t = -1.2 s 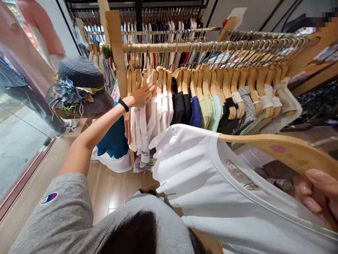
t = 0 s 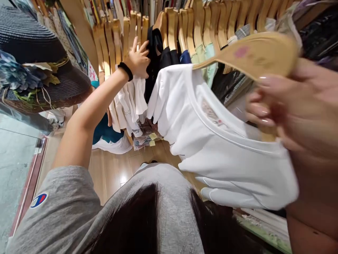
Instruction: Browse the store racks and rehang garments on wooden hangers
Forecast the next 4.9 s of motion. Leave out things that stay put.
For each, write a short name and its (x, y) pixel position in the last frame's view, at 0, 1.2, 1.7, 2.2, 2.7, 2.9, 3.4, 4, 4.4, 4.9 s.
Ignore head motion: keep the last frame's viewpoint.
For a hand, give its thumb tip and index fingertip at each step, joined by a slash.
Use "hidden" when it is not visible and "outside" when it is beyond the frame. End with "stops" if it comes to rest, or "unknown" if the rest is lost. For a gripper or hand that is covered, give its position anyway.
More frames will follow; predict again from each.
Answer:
white T-shirt on wooden hanger: (211, 138) hidden (174, 71) (176, 72) (166, 82) (166, 80) (166, 87) (166, 85) (173, 84) (166, 89)
white embellished T-shirt on wooden hanger: hidden (158, 71) (158, 71) (158, 71) (146, 84) (137, 87) (139, 89) (139, 91) (145, 86) (145, 86)
plain white top on wooden hanger: (140, 95) (155, 95) (161, 86) (161, 86) (154, 89) (155, 89) (158, 91) (158, 90) (163, 90) (158, 88)
black top on wooden hanger: (156, 60) (156, 60) (156, 60) (156, 60) (182, 83) (180, 84) (178, 90) (178, 88) (183, 90) (178, 93)
left hand: (150, 78)/(153, 69) (154, 67)/(156, 53) outside (158, 54)/(155, 24) (146, 67)/(146, 47) (144, 66)/(142, 47) (148, 61)/(142, 56) (143, 70)/(144, 51) (134, 70)/(141, 54) (130, 71)/(137, 61)

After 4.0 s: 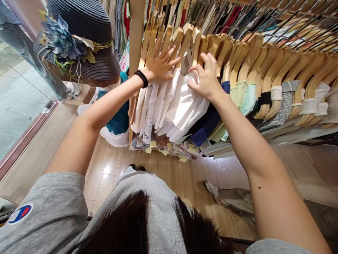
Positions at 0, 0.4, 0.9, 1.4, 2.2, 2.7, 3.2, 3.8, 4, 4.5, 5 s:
white T-shirt on wooden hanger: (195, 107) (201, 110) (194, 112) (191, 110) (197, 111) (219, 98) stops
white embellished T-shirt on wooden hanger: (163, 99) (170, 96) (170, 96) (169, 101) (175, 106) (179, 104) (184, 120) (191, 179) (193, 185) (200, 173) (177, 132)
plain white top on wooden hanger: (182, 106) (187, 108) (183, 105) (182, 105) (186, 110) (197, 102) stops
black top on wooden hanger: (207, 116) (212, 120) (204, 121) (201, 121) (246, 96) stops
left hand: (176, 81)/(185, 63) (167, 77)/(180, 65) (163, 76)/(173, 70) (186, 69)/(176, 64) (169, 70)/(175, 60) (182, 74)/(178, 66) (185, 67)/(177, 64) (193, 70)/(186, 70) (196, 70)/(188, 68) (181, 67)/(189, 60) (177, 64)/(186, 59)
right hand: (190, 83)/(186, 74) (189, 85)/(186, 85) (179, 87)/(183, 86) (183, 84)/(183, 84) (180, 71)/(189, 66) (191, 57)/(190, 61) (195, 93)/(199, 100) (214, 173)/(214, 184) (223, 190)/(222, 204) (224, 167)/(222, 178) (186, 100)/(187, 106)

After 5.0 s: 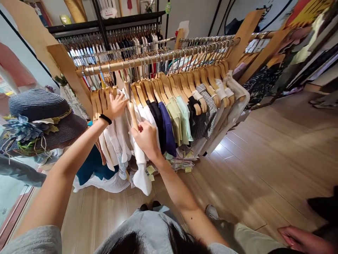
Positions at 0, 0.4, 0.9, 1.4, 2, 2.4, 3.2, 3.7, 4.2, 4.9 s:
white T-shirt on wooden hanger: (151, 120) (151, 120) (151, 120) (151, 120) (145, 136) (145, 136) (140, 141) (144, 133) (142, 138) (145, 134)
white embellished T-shirt on wooden hanger: (140, 155) (133, 140) (133, 128) (134, 130) (135, 134) (133, 131) (133, 135) (126, 132) (134, 131) (137, 132)
plain white top on wooden hanger: (145, 116) (145, 116) (145, 116) (145, 116) (141, 137) (140, 136) (136, 139) (139, 132) (138, 135) (142, 132)
left hand: (123, 105)/(129, 99) (122, 103)/(124, 96) (120, 102)/(123, 99) (119, 101)/(123, 100) (131, 104)/(127, 93) (128, 105)/(126, 95) (131, 106)/(128, 90) (129, 104)/(133, 101) (133, 104)/(130, 89) (137, 102)/(134, 91)
right hand: (135, 128)/(137, 133) (126, 108)/(127, 112) (121, 97)/(124, 101) (124, 101)/(127, 103) (134, 112)/(134, 110) (137, 112)/(140, 108) (134, 114)/(133, 115) (148, 114)/(144, 111) (132, 118)/(143, 115) (143, 113)/(145, 114)

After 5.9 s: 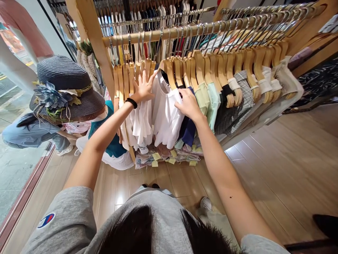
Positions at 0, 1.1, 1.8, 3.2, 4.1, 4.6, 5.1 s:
white embellished T-shirt on wooden hanger: (146, 119) hidden (152, 113) (155, 110) (150, 112) (149, 109) (152, 111)
plain white top on wooden hanger: (151, 119) (164, 118) (162, 117) (163, 112) stops
right hand: (175, 102)/(174, 90) (168, 99)/(168, 97) (159, 102)/(159, 89) (150, 128)/(149, 121) (149, 131)/(149, 127) (149, 130)/(145, 130) (147, 134)/(147, 138)

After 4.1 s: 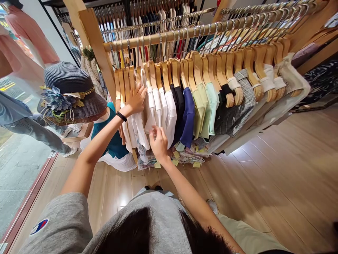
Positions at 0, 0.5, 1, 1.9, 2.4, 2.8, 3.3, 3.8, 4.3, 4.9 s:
white T-shirt on wooden hanger: (171, 114) (171, 114) (171, 114) (171, 114) (171, 114) (171, 105) (170, 111) (169, 112) (160, 118) (160, 120)
white embellished T-shirt on wooden hanger: (151, 113) (150, 110) (153, 112) (156, 119) (151, 117) (149, 119) (152, 123) (156, 123) (150, 125) (150, 124)
plain white top on wooden hanger: (163, 113) (163, 113) (163, 113) (163, 113) (162, 112) (166, 109) (163, 116) (162, 122) (155, 124) (155, 123)
left hand: (142, 105)/(148, 89) (143, 100)/(148, 86) (151, 96)/(151, 84) (159, 89)/(153, 84) (158, 99)/(154, 80) (156, 97)/(153, 82) (166, 102)/(161, 82) (164, 103)/(166, 89) (169, 96)/(166, 80) (170, 99)/(175, 87)
right hand: (149, 131)/(149, 128) (149, 130)/(145, 130) (147, 135)/(147, 138) (163, 128)/(161, 133) (161, 124)/(164, 122) (170, 128)/(172, 130) (154, 133)/(152, 133) (167, 128)/(167, 125) (161, 132)/(159, 125) (162, 134)/(160, 127)

